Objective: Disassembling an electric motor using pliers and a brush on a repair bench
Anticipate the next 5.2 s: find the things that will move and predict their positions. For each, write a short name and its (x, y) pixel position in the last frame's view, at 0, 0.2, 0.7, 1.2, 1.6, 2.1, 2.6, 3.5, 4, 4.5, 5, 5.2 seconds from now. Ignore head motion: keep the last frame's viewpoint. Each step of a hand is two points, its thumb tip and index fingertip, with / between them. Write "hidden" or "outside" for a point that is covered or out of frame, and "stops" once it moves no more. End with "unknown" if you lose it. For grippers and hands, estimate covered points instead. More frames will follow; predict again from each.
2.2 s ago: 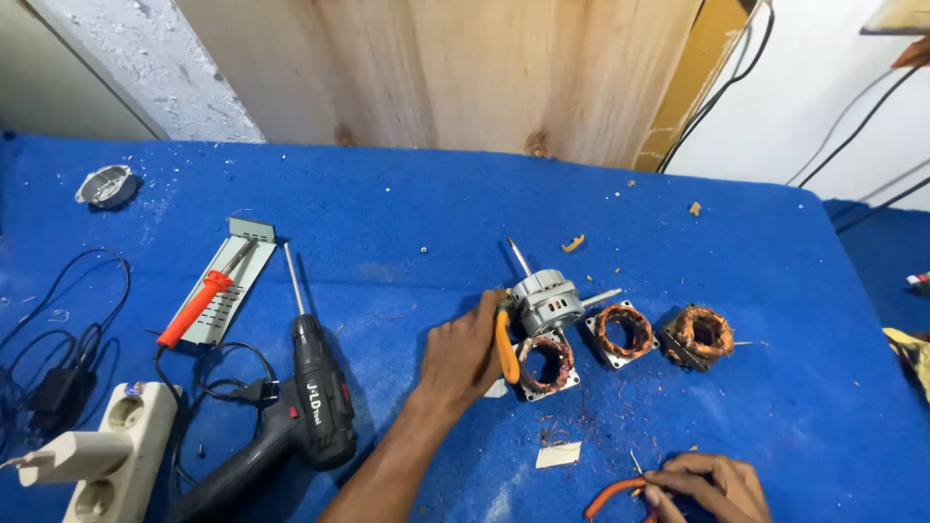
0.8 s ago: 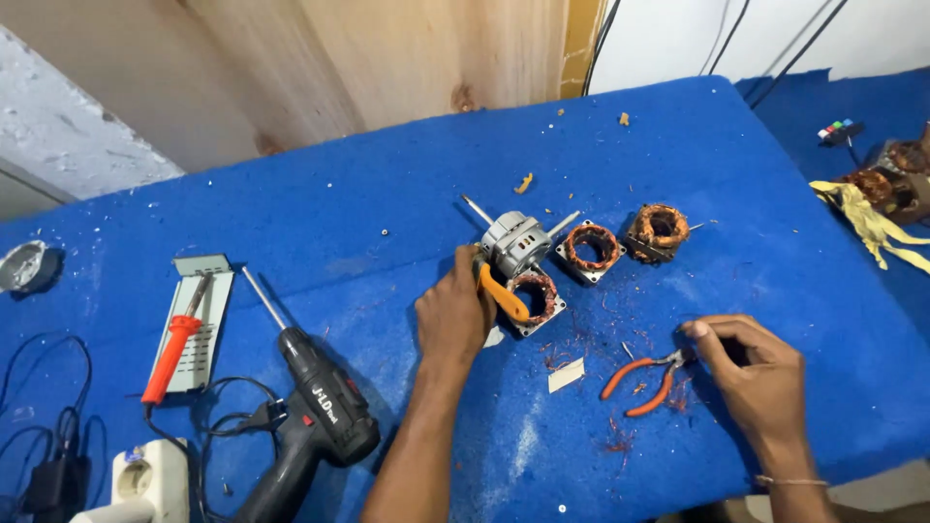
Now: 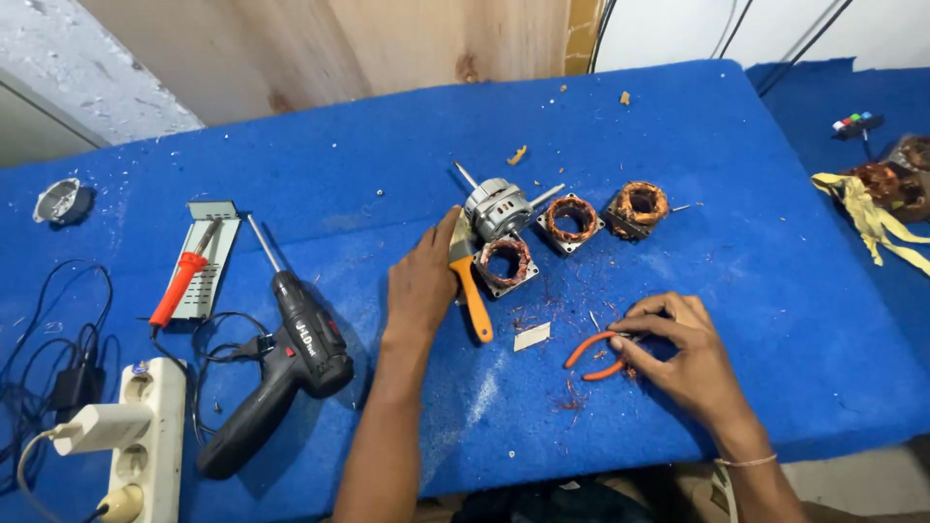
orange-handled cutting pliers: (606, 352) (610, 352) (563, 348) (551, 274) (498, 227) (516, 233) (548, 233) (532, 238) (547, 241) (562, 248) (572, 252) (569, 252)
square stator with copper windings: (570, 222) (570, 222) (570, 222) (571, 220) (567, 223) (590, 207) (579, 214) (573, 230) (579, 227) (589, 224) (594, 233) (594, 236)
left hand: (433, 265)/(456, 207) (422, 296)/(419, 220) (596, 363)/(603, 336) (552, 281)/(569, 292) (508, 234)/(526, 248) (514, 243)/(536, 243) (550, 244)/(559, 237) (555, 248)/(554, 251) (557, 250)/(562, 248) (562, 257)/(592, 255) (581, 272)/(623, 286) (577, 270)/(618, 284)
right hand: (615, 344)/(613, 329) (617, 345)/(617, 332) (567, 332)/(566, 323) (567, 241)/(565, 203) (565, 260)/(561, 191) (587, 252)/(575, 177) (608, 209)/(573, 177) (593, 202)/(548, 190) (589, 203)/(561, 198) (603, 188)/(569, 193) (600, 195)/(569, 206) (597, 195)/(566, 209)

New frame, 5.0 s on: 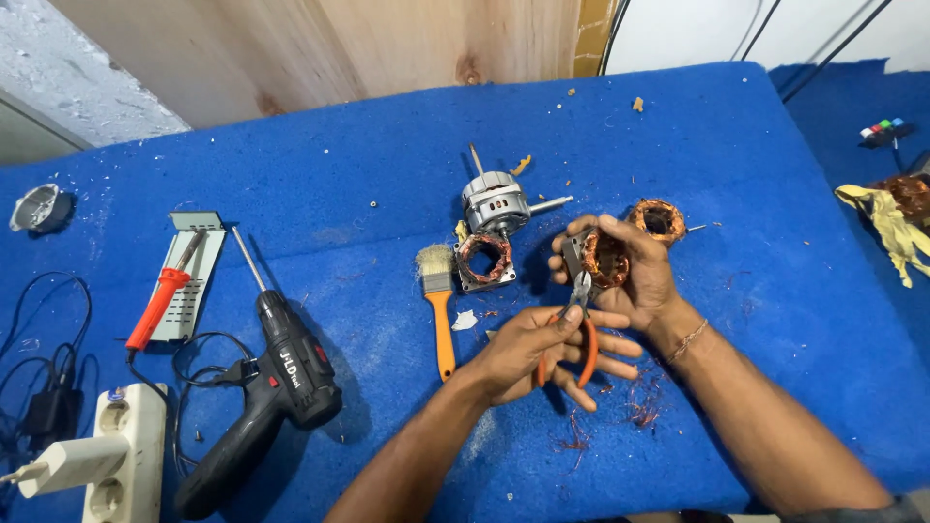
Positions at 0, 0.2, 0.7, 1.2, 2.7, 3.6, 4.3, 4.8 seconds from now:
orange-handled cutting pliers: (574, 323) (571, 321) (579, 320) (579, 328) (580, 331) (579, 332) (613, 374) (598, 326)
left hand: (584, 310)/(630, 324) (579, 306)/(624, 320) (597, 323)/(595, 354) (590, 318)/(628, 329) (588, 318)/(622, 335) (589, 321)/(624, 338) (596, 342)/(608, 346) (584, 314)/(619, 308)
right hand: (606, 220)/(572, 230) (602, 220)/(568, 233) (591, 229)/(562, 240) (597, 221)/(565, 236) (582, 229)/(556, 251) (584, 227)/(558, 250) (596, 220)/(568, 237) (598, 216)/(568, 234)

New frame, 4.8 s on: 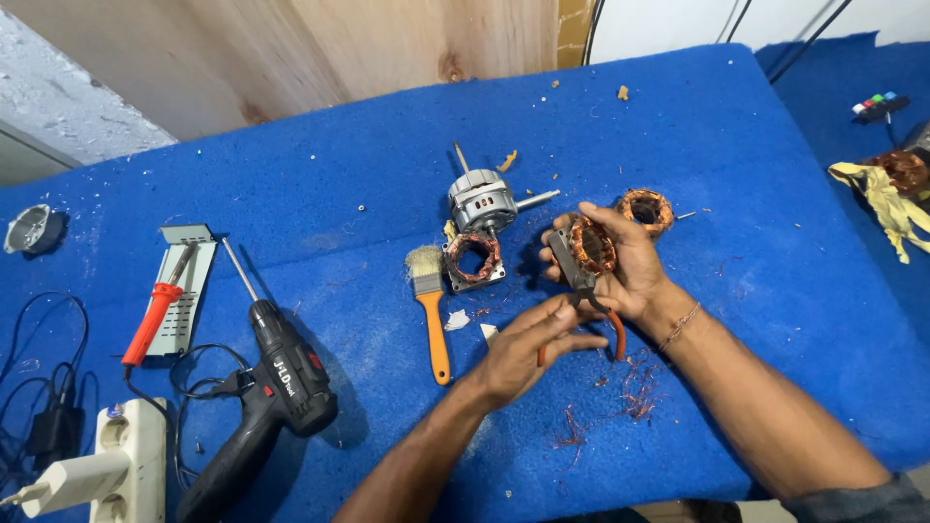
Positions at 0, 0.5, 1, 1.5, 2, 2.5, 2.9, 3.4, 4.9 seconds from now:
orange-handled cutting pliers: (587, 320) (565, 326) (564, 325) (569, 331) (599, 345) (510, 271) (510, 282) (513, 279) (552, 305)
square stator with copper windings: (584, 251) (588, 258) (584, 259) (582, 258) (579, 260) (558, 244) (552, 242) (555, 253) (573, 244)
left hand: (572, 308)/(609, 301) (557, 293)/(561, 329) (554, 293)/(551, 323) (566, 299)/(593, 318) (601, 343)/(596, 370) (547, 268)/(519, 292) (536, 265)/(530, 284) (534, 267)/(537, 282) (544, 276)/(546, 314)
right hand: (585, 208)/(556, 227) (586, 212)/(557, 231) (580, 218)/(553, 237) (581, 213)/(554, 234) (577, 217)/(551, 233) (595, 234)/(537, 204) (585, 255)/(536, 204) (573, 232)/(537, 223) (573, 276)/(545, 205)

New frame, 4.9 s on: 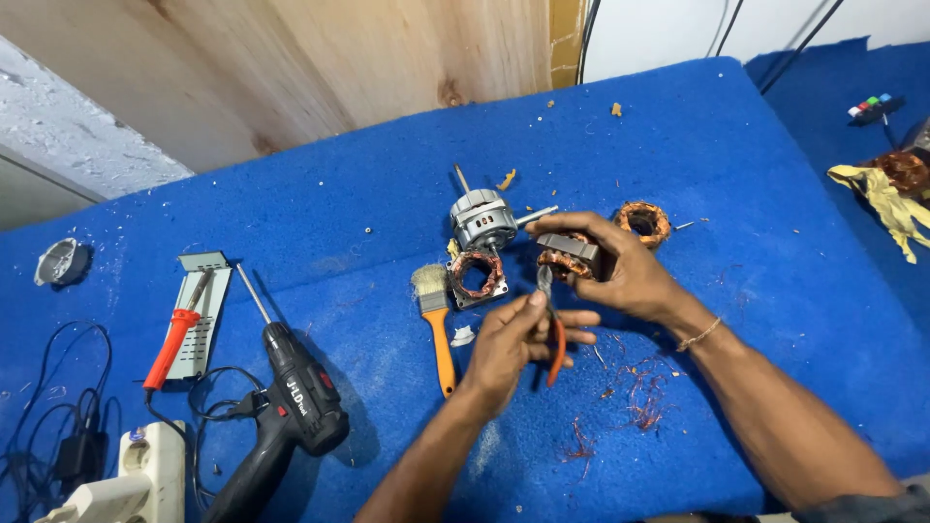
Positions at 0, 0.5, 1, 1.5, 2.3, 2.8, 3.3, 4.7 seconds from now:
orange-handled cutting pliers: (549, 318) (553, 330) (551, 334) (545, 321) (521, 308) (511, 305) (513, 306) (527, 320)
square stator with copper windings: (568, 257) (568, 268) (565, 275) (563, 276) (548, 248) (551, 250) (560, 249) (542, 267)
left hand: (540, 290)/(544, 327) (554, 304)/(547, 334) (548, 306)/(538, 336) (550, 300)/(543, 338) (513, 286)/(550, 291) (499, 278)/(531, 275) (509, 282)/(539, 298) (528, 285)/(530, 318)
right hand: (570, 289)/(539, 221) (573, 293)/(534, 247) (569, 301)/(530, 263) (567, 302)/(526, 265) (579, 260)/(545, 207) (576, 225)/(556, 266) (580, 214)/(560, 249) (563, 218)/(547, 262)

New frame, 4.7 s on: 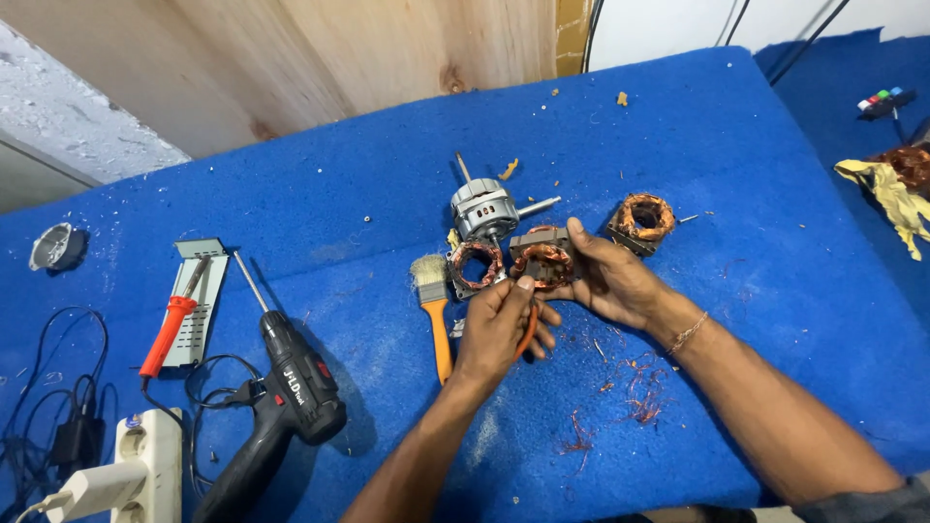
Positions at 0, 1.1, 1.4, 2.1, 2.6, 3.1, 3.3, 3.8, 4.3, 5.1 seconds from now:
orange-handled paint brush: (436, 315) (436, 315) (436, 315) (441, 322) (432, 281) (555, 302) (564, 277) (534, 209) (553, 212) (559, 220)
orange-handled cutting pliers: (526, 312) (577, 336) (572, 342) stops
square stator with copper windings: (542, 259) (551, 248) (561, 236) (560, 243) (560, 239) (560, 241) (563, 244) (557, 241) (563, 248) (572, 252)
left hand: (527, 277)/(529, 311) (595, 336)/(566, 351) (545, 299)/(531, 317) (460, 271)/(416, 290) (441, 288)/(421, 285) (562, 305)/(563, 279) (540, 320)/(581, 259) (556, 177)/(547, 218) (559, 183)/(541, 215) (573, 193)/(554, 224)
right hand: (564, 209)/(548, 254) (575, 207)/(533, 230) (591, 200)/(556, 212) (592, 215)/(551, 216) (591, 206)/(543, 219) (583, 216)/(551, 214) (578, 218)/(551, 216) (578, 207)/(542, 211) (578, 206)/(539, 223) (587, 204)/(550, 220)

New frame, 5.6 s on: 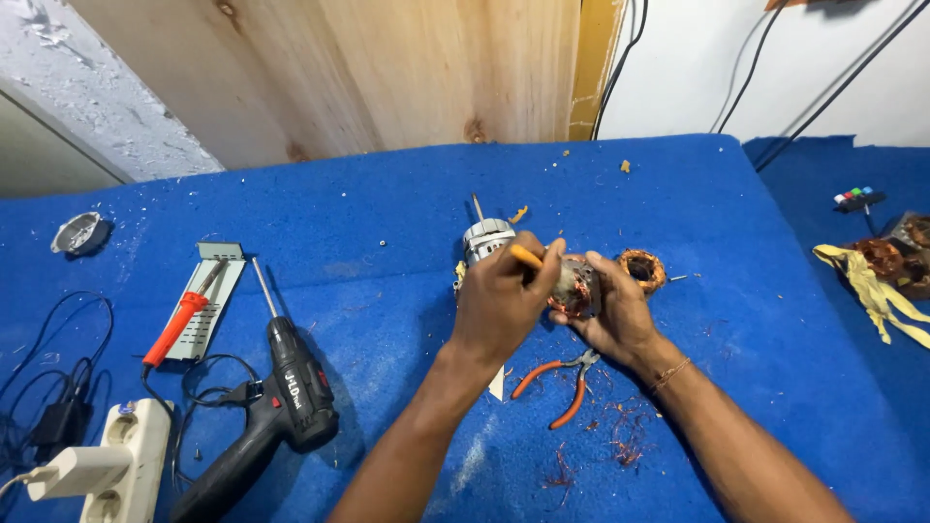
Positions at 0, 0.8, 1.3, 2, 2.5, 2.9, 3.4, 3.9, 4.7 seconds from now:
orange-handled paint brush: (546, 270) (548, 274) (529, 266) (514, 267) (549, 283) (545, 282) (532, 277) (524, 272) (537, 281)
square stator with copper windings: (575, 291) (573, 297) (572, 303) (583, 306) (582, 311) stops
left hand: (561, 251)/(541, 274) (562, 250)/(541, 282) (553, 240)/(527, 272) (546, 249)/(496, 297) (568, 262)/(532, 298) (569, 265)/(534, 297) (554, 260)/(512, 290) (560, 257)/(516, 282) (571, 268)/(527, 292)
right hand: (593, 250)/(557, 261) (583, 270)/(553, 271) (589, 272)/(547, 271) (597, 265)/(551, 279) (589, 270)/(551, 287) (588, 275)/(552, 291) (580, 278)/(538, 289) (585, 266)/(546, 286) (590, 250)/(538, 287)

